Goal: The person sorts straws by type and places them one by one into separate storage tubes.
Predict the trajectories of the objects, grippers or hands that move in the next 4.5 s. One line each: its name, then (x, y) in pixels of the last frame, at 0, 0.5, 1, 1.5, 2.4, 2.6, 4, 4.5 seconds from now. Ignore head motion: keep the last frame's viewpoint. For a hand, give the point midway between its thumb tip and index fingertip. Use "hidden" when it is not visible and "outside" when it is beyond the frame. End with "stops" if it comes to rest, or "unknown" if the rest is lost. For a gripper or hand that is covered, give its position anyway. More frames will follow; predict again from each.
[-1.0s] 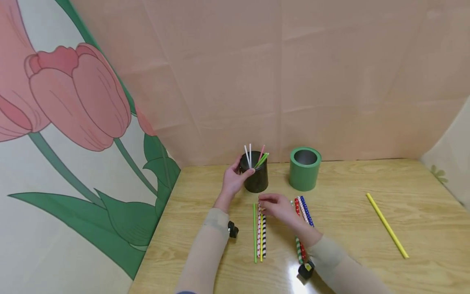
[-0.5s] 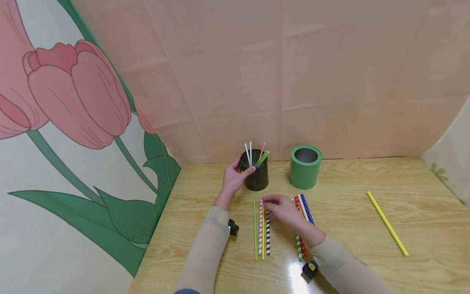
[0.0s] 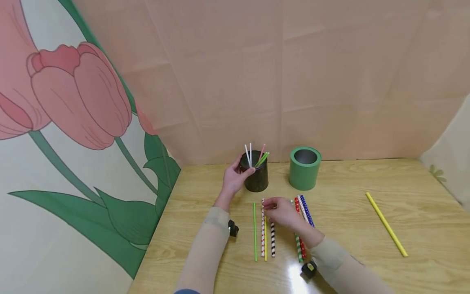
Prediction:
thin yellow straw: (266, 234) (269, 234) (270, 233) (275, 234) (276, 235) (277, 234) (278, 195) (281, 152)
black and white striped straw: (272, 231) (280, 232) (295, 235) stops
right hand: (272, 210) (275, 214) (278, 215) (281, 216) (281, 215) (281, 214) (289, 170) (307, 143)

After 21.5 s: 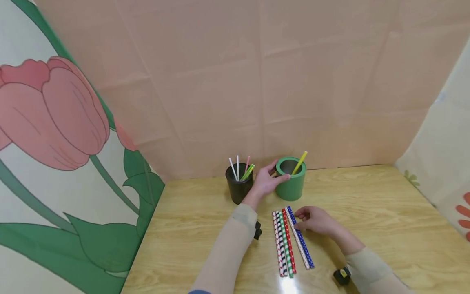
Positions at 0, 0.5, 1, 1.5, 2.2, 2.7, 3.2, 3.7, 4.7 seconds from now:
blue polka-dot straw: (301, 237) (308, 236) (312, 235) (312, 235) (314, 235) (316, 236) (317, 234) (316, 227) hidden
right hand: (304, 222) (307, 222) (311, 223) (312, 223) (313, 222) (315, 223) (315, 220) (320, 212) unknown

